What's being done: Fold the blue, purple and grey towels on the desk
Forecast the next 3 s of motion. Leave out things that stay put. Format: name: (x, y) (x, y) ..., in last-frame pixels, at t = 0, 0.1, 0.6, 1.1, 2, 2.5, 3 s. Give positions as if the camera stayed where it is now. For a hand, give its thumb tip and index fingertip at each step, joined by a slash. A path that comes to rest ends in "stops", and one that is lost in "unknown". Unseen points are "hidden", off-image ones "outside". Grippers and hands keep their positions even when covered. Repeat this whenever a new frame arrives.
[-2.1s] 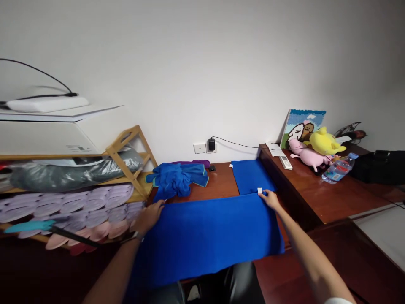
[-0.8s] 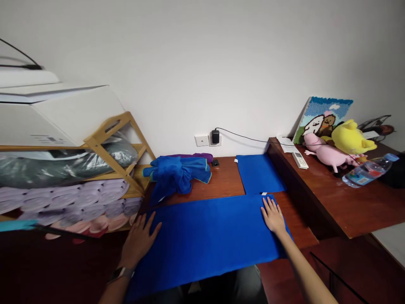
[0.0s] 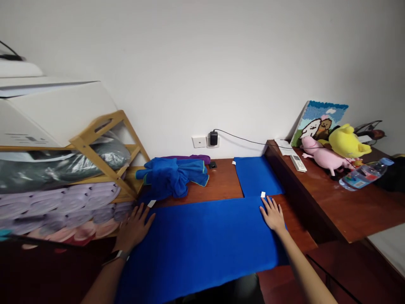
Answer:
left hand: (150, 217)/(148, 209) (150, 216)/(148, 208) (180, 235)/(180, 221) (147, 261)/(145, 242) (131, 277)/(140, 259) (295, 255)/(298, 254) (297, 262)/(298, 256)
right hand: (262, 207)/(263, 198) (262, 205)/(263, 196) (222, 230)/(221, 215) (259, 222)/(257, 209) (280, 221)/(278, 213) (268, 195)/(269, 199) unknown

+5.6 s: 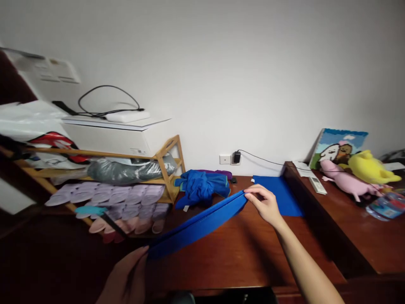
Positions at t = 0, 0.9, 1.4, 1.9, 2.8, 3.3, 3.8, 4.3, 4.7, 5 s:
blue towel: (201, 225) (257, 243) (274, 276) (241, 244) (233, 233) stops
right hand: (246, 194)/(244, 193) (324, 237)/(319, 235) (338, 259)/(336, 257) (276, 211)/(273, 210) (247, 202)/(244, 198) (245, 205)/(250, 198) (235, 210)/(236, 201) (235, 223)/(237, 213) (255, 230)/(259, 220) (239, 242)/(239, 229)

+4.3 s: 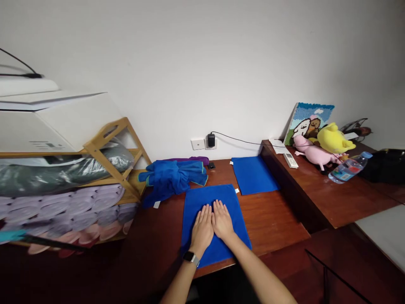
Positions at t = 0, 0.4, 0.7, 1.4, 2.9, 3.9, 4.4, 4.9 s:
left hand: (209, 219)/(210, 207) (194, 227)/(192, 213) (214, 233)/(217, 219) (212, 238)/(213, 224) (189, 210)/(182, 203) (177, 220)/(178, 216) unknown
right hand: (213, 213)/(214, 202) (234, 215)/(237, 204) (217, 231)/(218, 217) (216, 236)/(217, 220) (230, 201)/(234, 192) (246, 201)/(243, 200) unknown

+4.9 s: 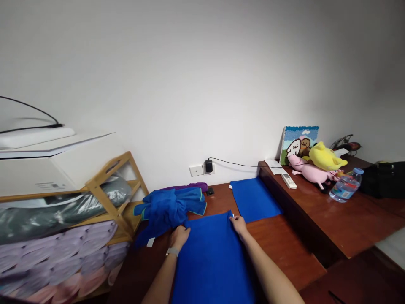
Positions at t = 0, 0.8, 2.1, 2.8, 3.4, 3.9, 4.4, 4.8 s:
blue towel: (211, 258) (254, 203) (253, 196) stops
blue towel: (163, 213) (163, 213) (163, 213) (163, 213) (166, 211) (192, 275) (199, 280) (235, 277)
left hand: (191, 225)/(187, 229) (231, 183)/(232, 183) (241, 209)/(243, 207) (220, 240)/(223, 236) (176, 218)/(173, 220) (214, 299)/(215, 294) outside/(210, 301) (163, 288)/(168, 277)
right hand: (229, 215)/(232, 221) (272, 175)/(272, 174) (276, 213)/(272, 206) (274, 231)/(272, 231) (264, 246)/(263, 249) outside/(211, 286) (240, 279)/(240, 277) (266, 248)/(266, 246)

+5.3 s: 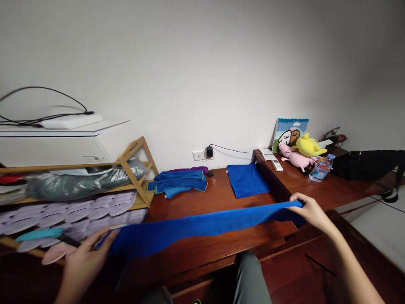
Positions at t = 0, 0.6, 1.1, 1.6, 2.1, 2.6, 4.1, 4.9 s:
blue towel: (206, 226) (209, 237) (209, 235) (209, 238) stops
left hand: (112, 230)/(111, 231) (155, 213)/(154, 215) (167, 212)/(166, 208) (166, 225)/(165, 216) (194, 222)/(188, 212) (192, 214)/(190, 206) (144, 259)/(150, 249) (158, 219)/(155, 212)
right hand: (286, 205)/(292, 206) (257, 194)/(256, 195) (250, 201)/(250, 198) (250, 205)/(251, 198) (225, 215)/(225, 206) (225, 208)/(225, 200) (259, 220)/(261, 210) (256, 204)/(258, 198)

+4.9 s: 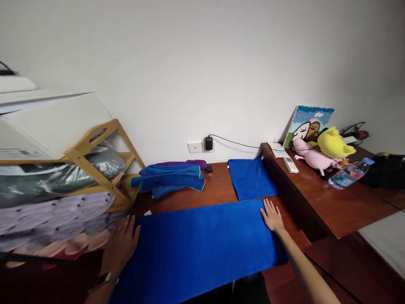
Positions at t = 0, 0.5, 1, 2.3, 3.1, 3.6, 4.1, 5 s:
blue towel: (206, 247) (201, 245) (199, 245) (164, 270) (166, 270) (156, 270) (177, 257) (207, 234)
left hand: (140, 229)/(137, 218) (277, 265)/(280, 254) unknown
right hand: (262, 209)/(264, 200) (263, 198)/(263, 199) (262, 199)/(262, 199) (134, 228)/(127, 231) (132, 227)/(129, 229) (164, 212)/(167, 210) (253, 225)/(247, 223) (230, 190)/(226, 189)

